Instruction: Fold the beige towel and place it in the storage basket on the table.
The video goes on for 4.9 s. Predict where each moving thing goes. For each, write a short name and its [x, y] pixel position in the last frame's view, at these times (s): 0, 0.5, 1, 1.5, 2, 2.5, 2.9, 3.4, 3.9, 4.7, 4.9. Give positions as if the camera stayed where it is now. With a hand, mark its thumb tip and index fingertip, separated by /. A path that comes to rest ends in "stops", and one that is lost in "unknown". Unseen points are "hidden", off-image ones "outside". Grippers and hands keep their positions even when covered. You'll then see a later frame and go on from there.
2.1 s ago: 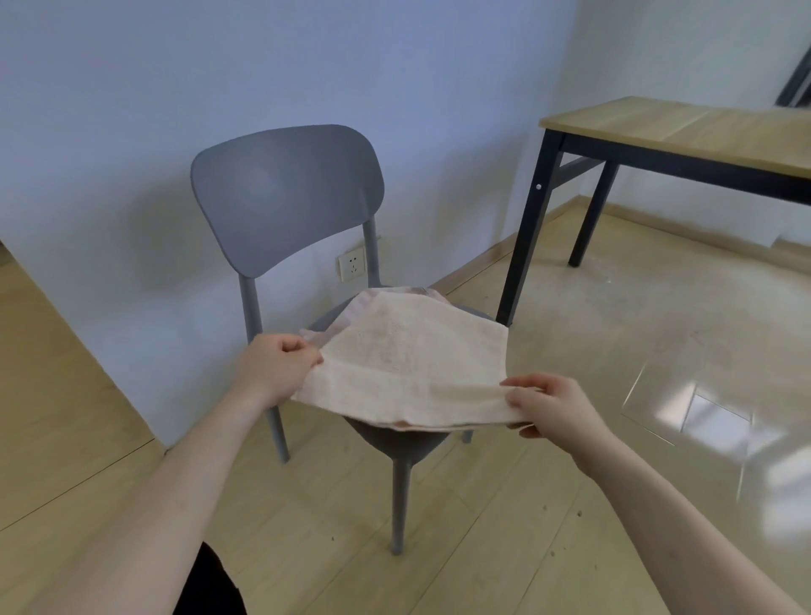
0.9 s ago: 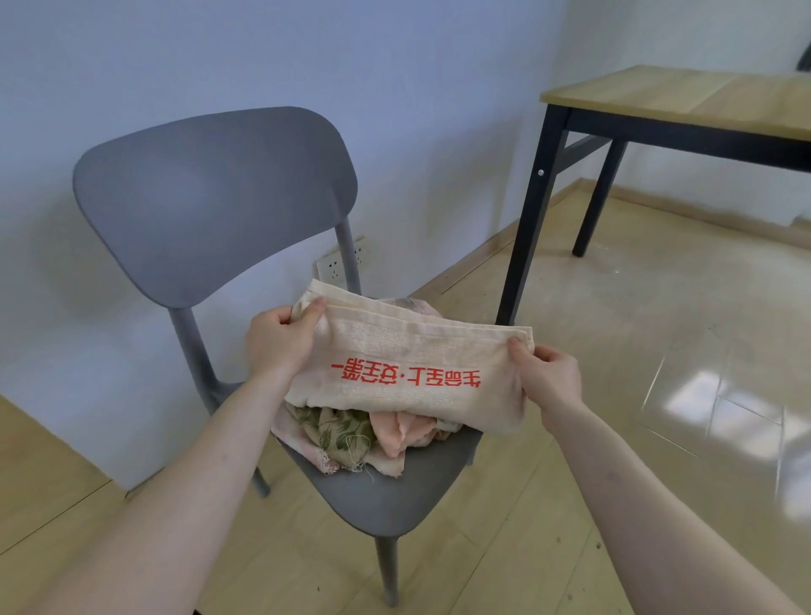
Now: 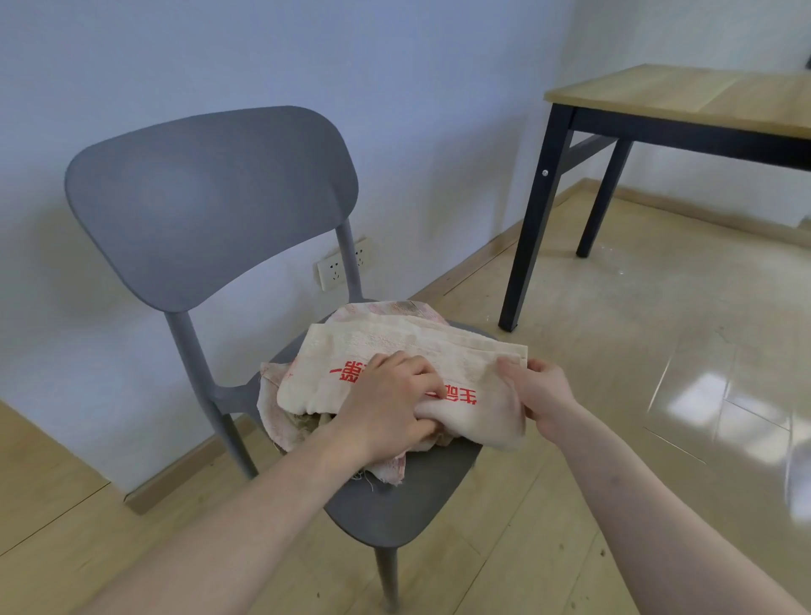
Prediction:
beige towel with red lettering: [418, 361] [413, 377] [412, 395] [391, 385] [344, 364] [353, 383] [349, 375] [384, 402] [392, 425] [406, 395] [411, 400]
left hand: [439, 418]/[446, 397] [434, 442]/[434, 434] [476, 482]/[476, 440] [462, 439]/[468, 410] [300, 360]/[309, 347] [319, 348]/[304, 338] [330, 359]/[298, 330] [360, 369]/[372, 365] [368, 399]/[361, 345] [389, 381]/[386, 350] [384, 394]/[385, 370]
right hand: [498, 360]/[504, 363] [508, 382]/[515, 381] [515, 404]/[513, 402] [499, 351]/[498, 354] [402, 303]/[401, 302] [386, 344]/[406, 353] [370, 343]/[370, 333] [435, 349]/[412, 341] [434, 389]/[424, 354] [435, 382]/[435, 364] [453, 370]/[458, 353]

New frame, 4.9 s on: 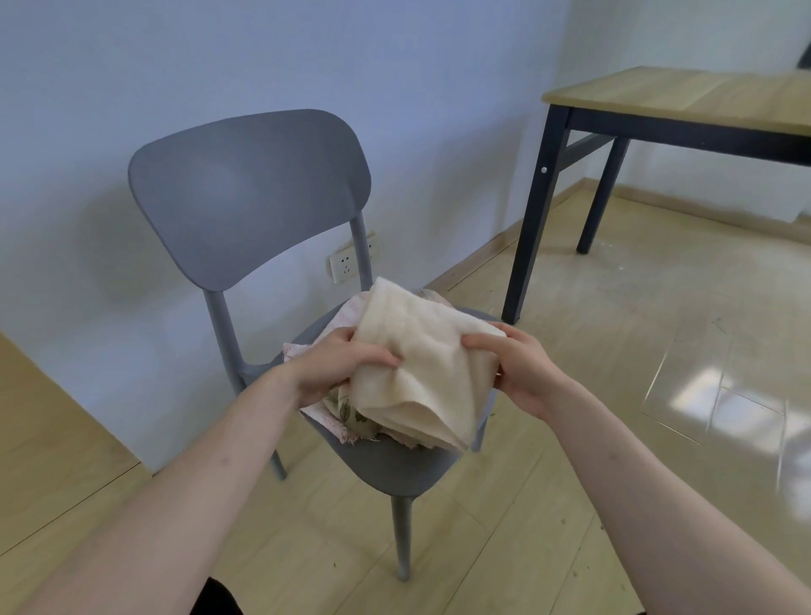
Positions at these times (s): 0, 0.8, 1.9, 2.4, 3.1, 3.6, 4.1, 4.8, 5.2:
beige towel with red lettering: [423, 368] [419, 384] [428, 416] [430, 416] [432, 383] [430, 407] [440, 407] [511, 327] outside
left hand: [400, 360]/[399, 342] [376, 348]/[389, 334] [395, 438]/[382, 427] [413, 431]/[389, 362] [412, 398]/[407, 357] [397, 402]/[405, 384] [431, 415]/[429, 376] [507, 331]/[471, 307] outside
right hand: [461, 340]/[465, 328] [460, 350]/[450, 331] [459, 431]/[463, 430] [458, 436]/[473, 377] [471, 404]/[475, 365] [469, 417]/[460, 381] [467, 415]/[457, 385] [555, 318]/[538, 314] outside

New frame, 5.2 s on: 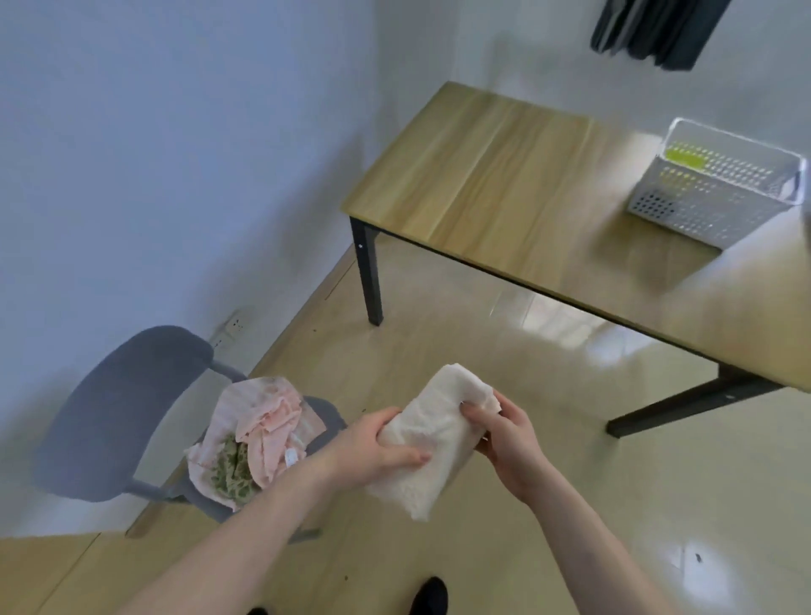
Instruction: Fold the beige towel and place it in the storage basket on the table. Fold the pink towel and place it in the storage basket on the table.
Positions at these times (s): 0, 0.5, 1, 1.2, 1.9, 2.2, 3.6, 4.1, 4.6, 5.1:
beige towel with red lettering: [433, 437] [634, 308] [762, 174] [785, 151] [742, 170] [727, 192] hidden hidden hidden hidden
left hand: [432, 456]/[423, 427] [637, 311]/[618, 306] [761, 172]/[729, 185] [786, 153]/[759, 159] [734, 184]/[707, 182] [713, 193]/[704, 197] [410, 398]/[399, 383] [253, 471]/[247, 451] [198, 460]/[208, 444] [237, 452]/[244, 445]
right hand: [462, 414]/[453, 398] [668, 281]/[659, 270] [793, 157]/[782, 147] [805, 136]/[802, 126] [765, 153]/[758, 149] [735, 182]/[731, 184] [472, 324]/[443, 307] [334, 388]/[310, 378] [278, 419]/[266, 398] [277, 432]/[270, 413]

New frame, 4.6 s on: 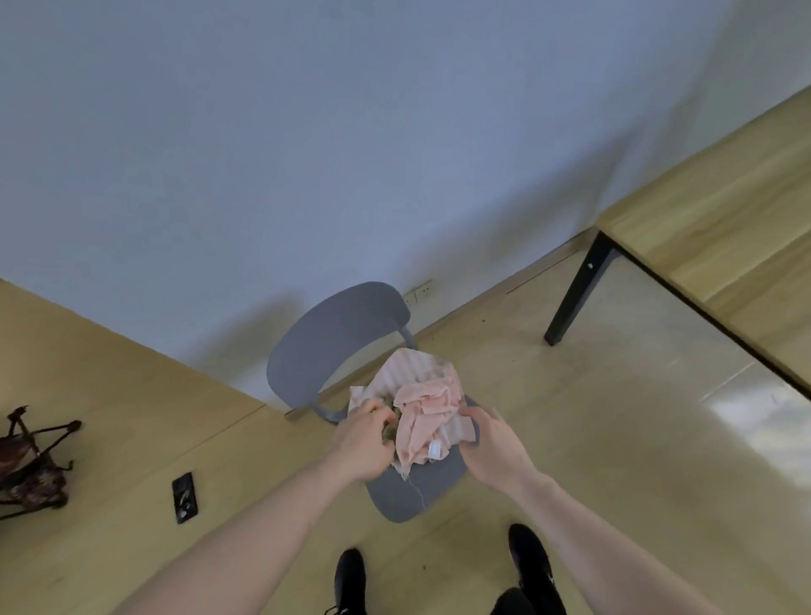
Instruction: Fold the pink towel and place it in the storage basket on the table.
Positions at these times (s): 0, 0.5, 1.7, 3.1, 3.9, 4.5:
pink towel: [426, 416] [426, 416] [420, 436] [450, 499] [461, 492] [456, 494]
left hand: [385, 439]/[395, 425] [399, 424]/[405, 419] [409, 439]/[406, 442] [411, 482]/[406, 482] [402, 452]/[408, 455] [389, 444]/[394, 450]
right hand: [467, 441]/[460, 409] [439, 426]/[439, 404] [429, 430]/[434, 443] [516, 509]/[503, 506] [541, 498]/[531, 490] [528, 497]/[522, 489]

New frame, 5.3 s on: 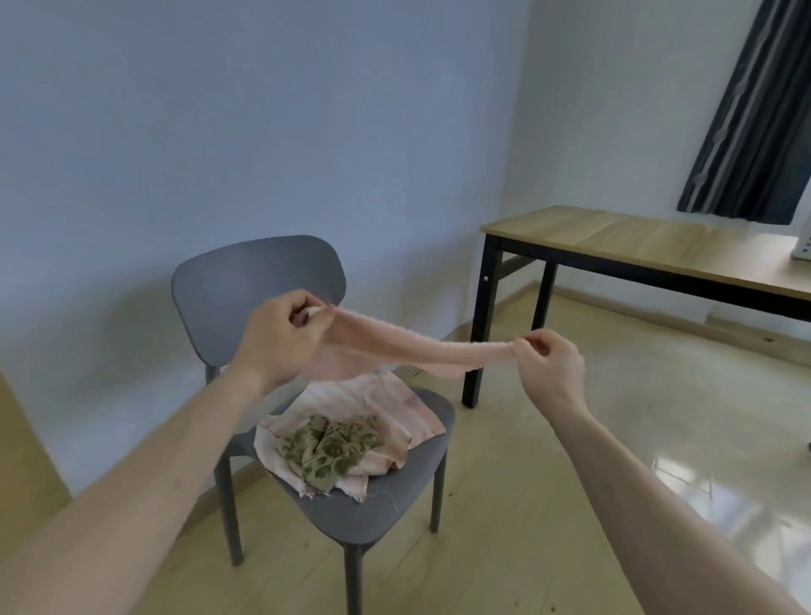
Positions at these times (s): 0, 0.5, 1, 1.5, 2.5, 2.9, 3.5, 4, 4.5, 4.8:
pink towel: [405, 351] [395, 431] [387, 413] [384, 416] [385, 424] [388, 415] [384, 412] [394, 414] [395, 410] [402, 421]
left hand: [331, 305]/[329, 322] [322, 412]/[326, 417] [319, 377]/[322, 377] [316, 378]/[314, 367] [321, 400]/[324, 389] [306, 386]/[318, 381] [307, 379]/[306, 377] [394, 422]/[385, 410] [377, 419]/[381, 428] [380, 433]/[384, 438]
right hand: [517, 342]/[510, 341] [502, 418]/[495, 410] [473, 371]/[481, 367] [461, 370]/[466, 363] [454, 396]/[455, 395] [469, 372]/[469, 371] [452, 368]/[454, 368] [449, 399]/[458, 409] [453, 400]/[463, 410] [470, 391]/[478, 404]

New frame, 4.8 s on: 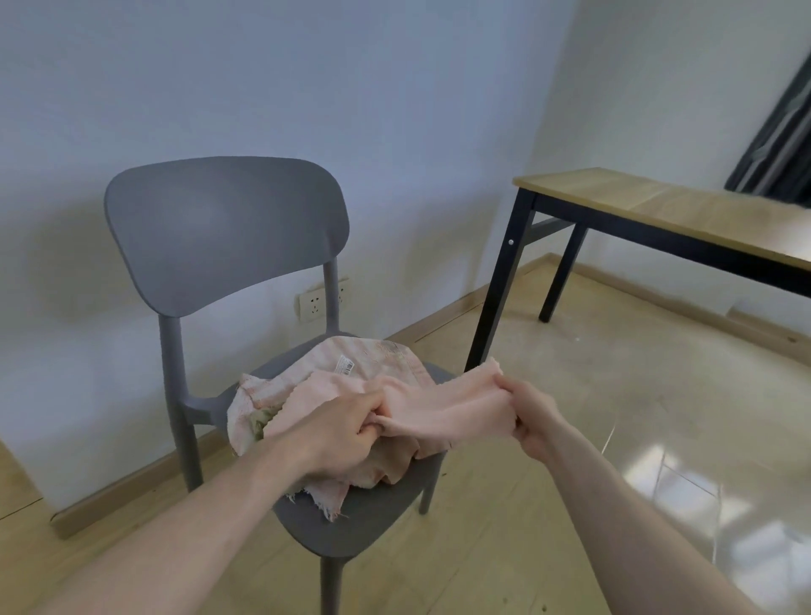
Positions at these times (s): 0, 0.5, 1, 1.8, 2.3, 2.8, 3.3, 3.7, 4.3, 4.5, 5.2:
pink towel: [405, 406] [400, 419] [361, 420] [358, 418] [354, 418] [346, 415] [344, 417] [351, 405] [365, 422] [365, 411] [368, 411]
left hand: [378, 421]/[382, 427] [362, 429]/[354, 404] [308, 390]/[331, 387] [321, 407]/[340, 395] [315, 402]/[316, 401] [302, 376]/[303, 366] [282, 441]/[324, 427] [292, 406]/[315, 406] [327, 446]/[312, 440] [330, 408]/[318, 413] [329, 376]/[318, 382]
right hand: [491, 376]/[497, 391] [497, 391]/[497, 398] [389, 348]/[388, 348] [413, 385]/[414, 373] [402, 395]/[407, 389] [383, 399]/[396, 382] [352, 465]/[355, 427] [396, 425]/[381, 416] [417, 406]/[401, 390] [417, 382]/[407, 370] [413, 381]/[420, 379]

